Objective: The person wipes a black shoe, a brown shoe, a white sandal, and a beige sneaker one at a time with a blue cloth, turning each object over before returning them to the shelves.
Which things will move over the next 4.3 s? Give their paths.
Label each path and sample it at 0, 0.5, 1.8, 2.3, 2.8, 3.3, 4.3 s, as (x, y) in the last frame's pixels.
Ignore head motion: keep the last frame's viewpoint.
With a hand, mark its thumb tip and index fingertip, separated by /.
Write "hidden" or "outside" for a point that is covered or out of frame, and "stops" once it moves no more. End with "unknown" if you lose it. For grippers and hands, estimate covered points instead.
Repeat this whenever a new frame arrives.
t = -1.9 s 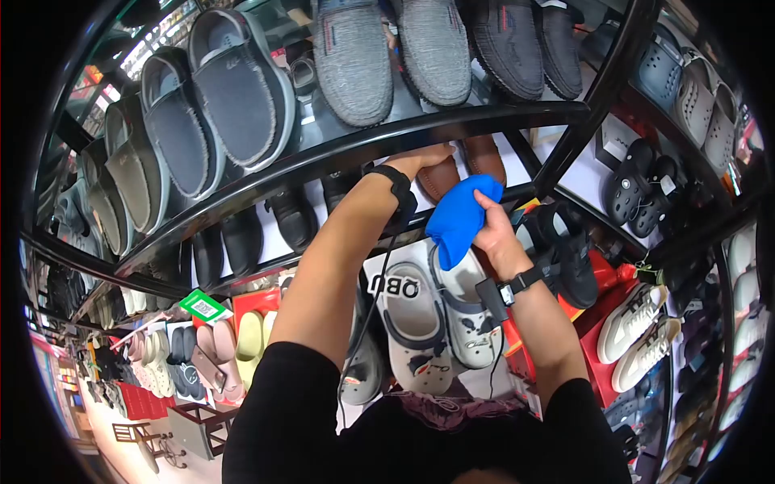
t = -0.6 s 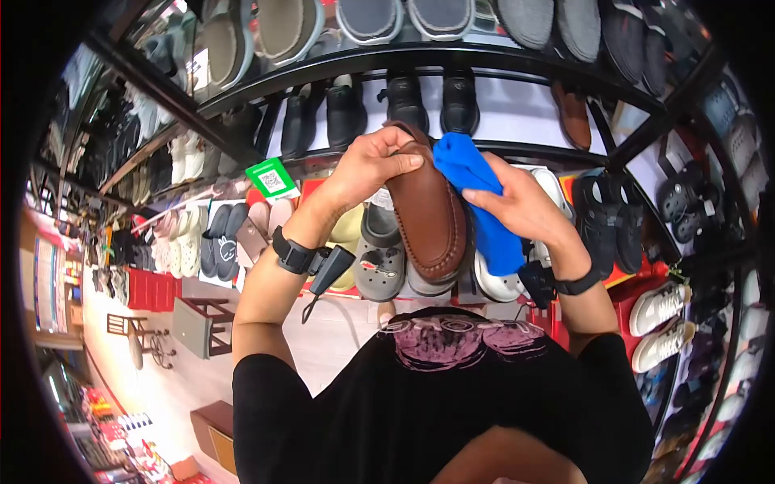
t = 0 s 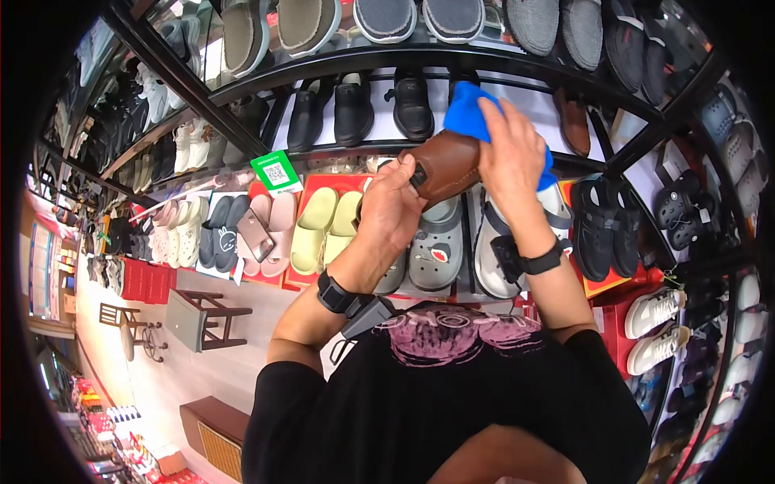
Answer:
blue cloth: (475, 115) (385, 192) (394, 237) (484, 236) (557, 205) (535, 157) (577, 154)
brown leather loafer: (443, 166) (389, 113) (331, 117) (455, 171) (531, 139) (518, 120) (516, 109)
left hand: (409, 154)/(421, 152) (334, 141)/(362, 131) (290, 149)/(303, 129) (429, 126)/(437, 120) (541, 114)/(535, 104) (535, 99)/(529, 91) (607, 112)/(599, 104)
right hand: (488, 140)/(486, 104) (408, 209)/(394, 176) (386, 198)/(371, 206) (503, 172)/(488, 156) (581, 182)/(568, 175) (555, 140)/(545, 138) (595, 141)/(587, 138)

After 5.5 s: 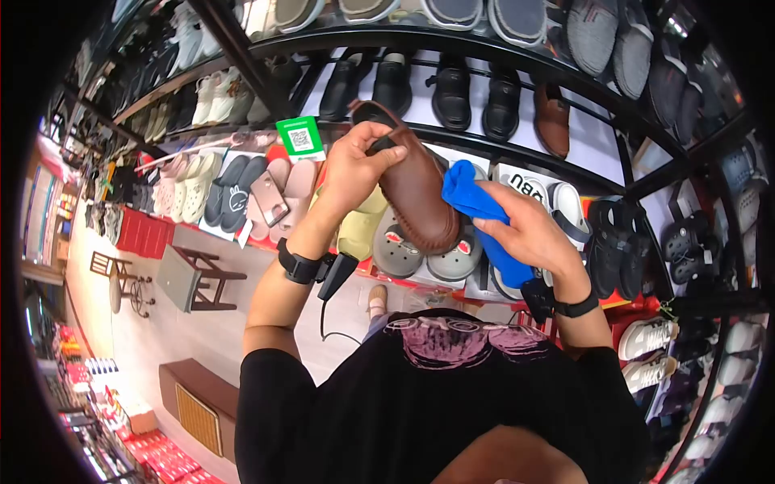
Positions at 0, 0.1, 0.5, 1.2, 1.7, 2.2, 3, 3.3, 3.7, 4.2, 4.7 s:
blue cloth: (480, 212) (488, 221) (484, 139) (386, 206) (403, 148) (404, 252) (449, 205) (507, 230) (599, 245) (585, 201) (581, 178)
brown leather loafer: (414, 184) (401, 171) (431, 154) (408, 132) (401, 107) (376, 101) (414, 150) (488, 155) (587, 156) (603, 159) (587, 149)
left hand: (405, 154)/(401, 140) (383, 149)/(375, 140) (410, 178)/(405, 166) (355, 160)/(379, 148) (345, 130)/(374, 116) (315, 116)/(343, 93) (365, 135)/(385, 117) (459, 119)/(446, 119) (590, 128)/(580, 116) (613, 141)/(613, 128) (598, 128)/(595, 121)
right hand: (483, 223)/(478, 187) (482, 226)/(477, 190) (483, 145)/(500, 112) (418, 213)/(401, 182) (433, 174)/(424, 136) (394, 228)/(384, 222) (453, 175)/(442, 164) (531, 185)/(516, 172) (627, 230)/(603, 211) (608, 191)/(600, 185) (599, 170)/(592, 165)

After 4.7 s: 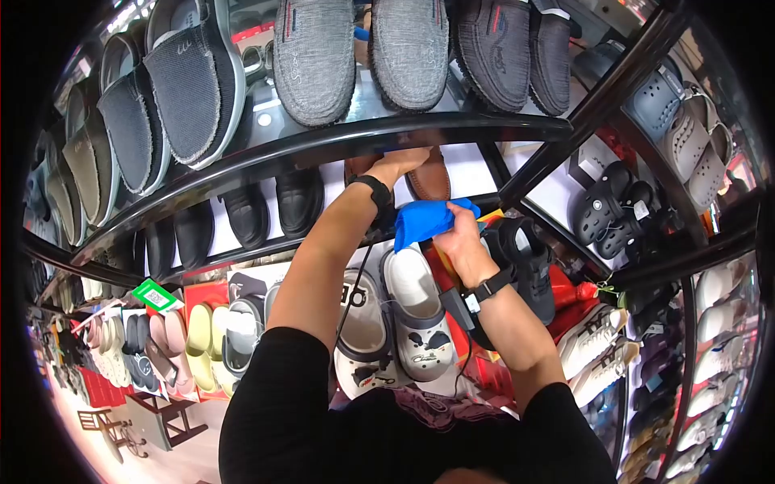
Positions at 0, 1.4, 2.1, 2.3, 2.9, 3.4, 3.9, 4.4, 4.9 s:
blue cloth: (425, 221) (322, 456) (393, 451) (397, 451) (344, 436) (316, 424) (328, 448) outside outside
brown leather loafer: (427, 174) (426, 156) stops
smartphone: (161, 361) (161, 361) (161, 361) (161, 361) (161, 361) (161, 361) (170, 365) (171, 374) (197, 416)
left hand: (431, 142)/(427, 132) (276, 437)/(273, 433) (272, 451)/(269, 447) (274, 444)/(269, 437) (242, 415)/(242, 407) (184, 400)/(182, 395) (184, 378)/(178, 360) (180, 384)/(183, 376) (206, 439)/(201, 411)
right hand: (446, 201)/(436, 197) (317, 444)/(317, 435) (385, 457)/(395, 451) (390, 459)/(395, 451) (338, 442)/(344, 433) (310, 430)/(316, 420) (320, 448)/(331, 438) outside outside

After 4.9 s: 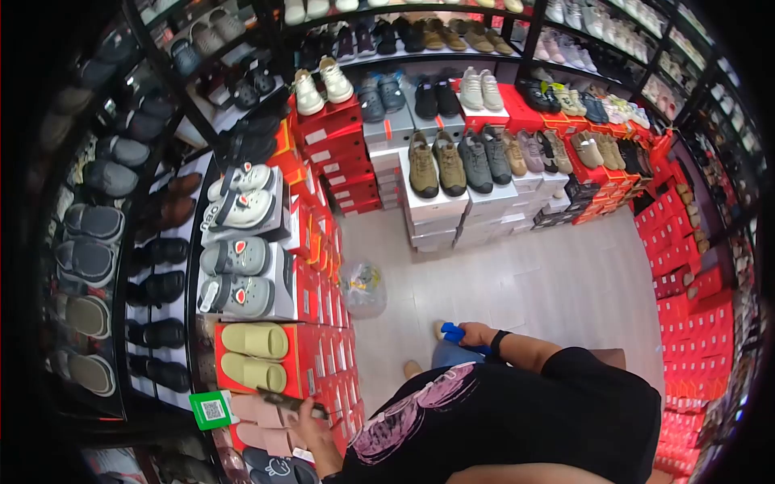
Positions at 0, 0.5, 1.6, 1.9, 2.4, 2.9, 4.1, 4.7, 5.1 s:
blue cloth: (457, 334) (540, 319) (578, 269) (575, 318) (494, 381) (498, 392) outside outside outside
smartphone: (288, 403) (457, 271) (551, 189) (580, 210) (607, 302) (618, 376) outside outside outside
left hand: (309, 400)/(293, 403) (482, 299)/(447, 275) (555, 206)/(550, 197) (577, 221)/(574, 214) (593, 300)/(608, 294) (612, 358)/(624, 371) outside outside outside
right hand: (459, 345)/(458, 333) (536, 328)/(538, 321) (575, 267)/(577, 267) (570, 313)/(572, 318) (495, 374)/(488, 381) (504, 383)/(498, 389) outside outside outside

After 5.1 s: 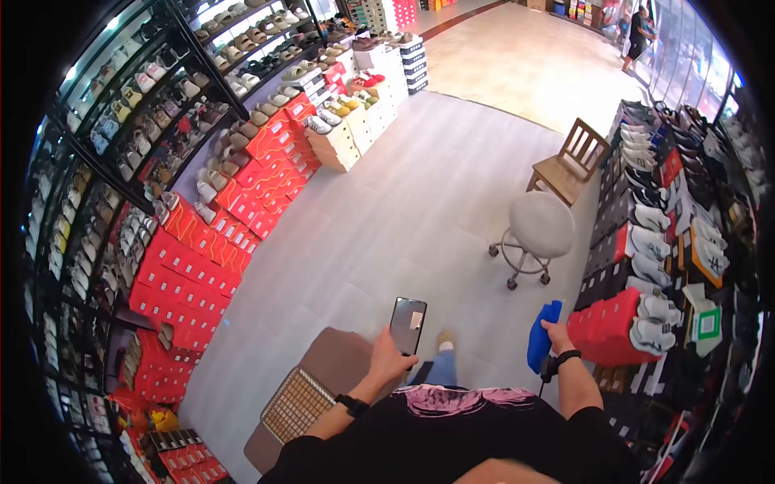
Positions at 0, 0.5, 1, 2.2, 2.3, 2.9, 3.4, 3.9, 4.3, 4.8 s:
blue cloth: (542, 335) (567, 278) (559, 251) (435, 152) (430, 149) (410, 135) (373, 113) (360, 112) (314, 109) (307, 114)
smartphone: (407, 327) (435, 251) (443, 245) (335, 161) (330, 151) (284, 113) (274, 118) (241, 139) (230, 143) (237, 142)
round grey rolling stool: (541, 225) (541, 225) (537, 219) (426, 136) (421, 134) (403, 129) (383, 109) stops
left hand: (414, 356)/(388, 323) (447, 260)/(424, 234) (466, 235)/(438, 222) (348, 145)/(328, 146) (343, 136)/(324, 137) (298, 99)/(283, 101) (283, 102)/(271, 107) (252, 123)/(237, 130) (238, 126)/(226, 139) (241, 128)/(228, 138)
right hand: (542, 322)/(542, 320) (574, 262)/(572, 265) (560, 238)/(559, 242) (437, 144)/(443, 144) (431, 141)/(437, 142) (410, 127)/(414, 131) (369, 108)/(373, 112) (359, 114)/(362, 115) (310, 108)/(314, 108) (303, 114)/(306, 115)

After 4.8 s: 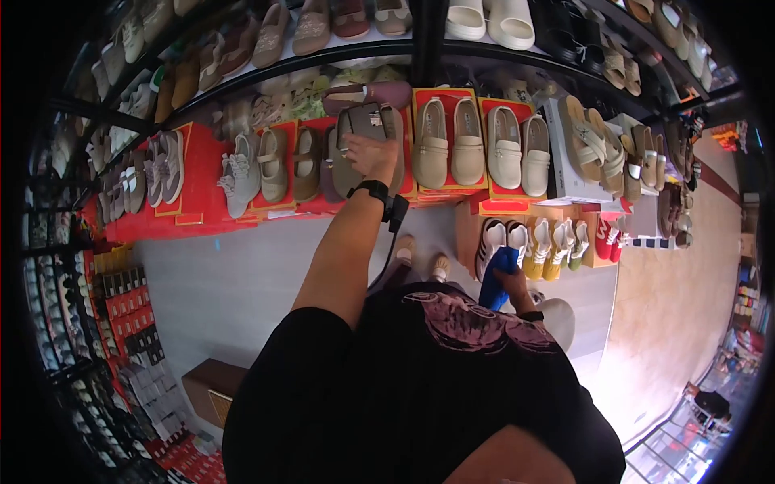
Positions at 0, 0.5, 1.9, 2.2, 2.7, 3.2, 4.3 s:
blue cloth: (496, 277) (506, 283) (499, 258) (507, 266) (508, 266) (507, 264) (491, 268)
smartphone: (368, 123) (373, 144) (368, 133) (371, 131) stops
left hand: (391, 139)/(343, 136) (407, 193)/(377, 167) (401, 151)/(365, 161) (408, 149)/(367, 156) (405, 166)/(363, 166) (362, 221)/(348, 221) (361, 240)/(355, 239)

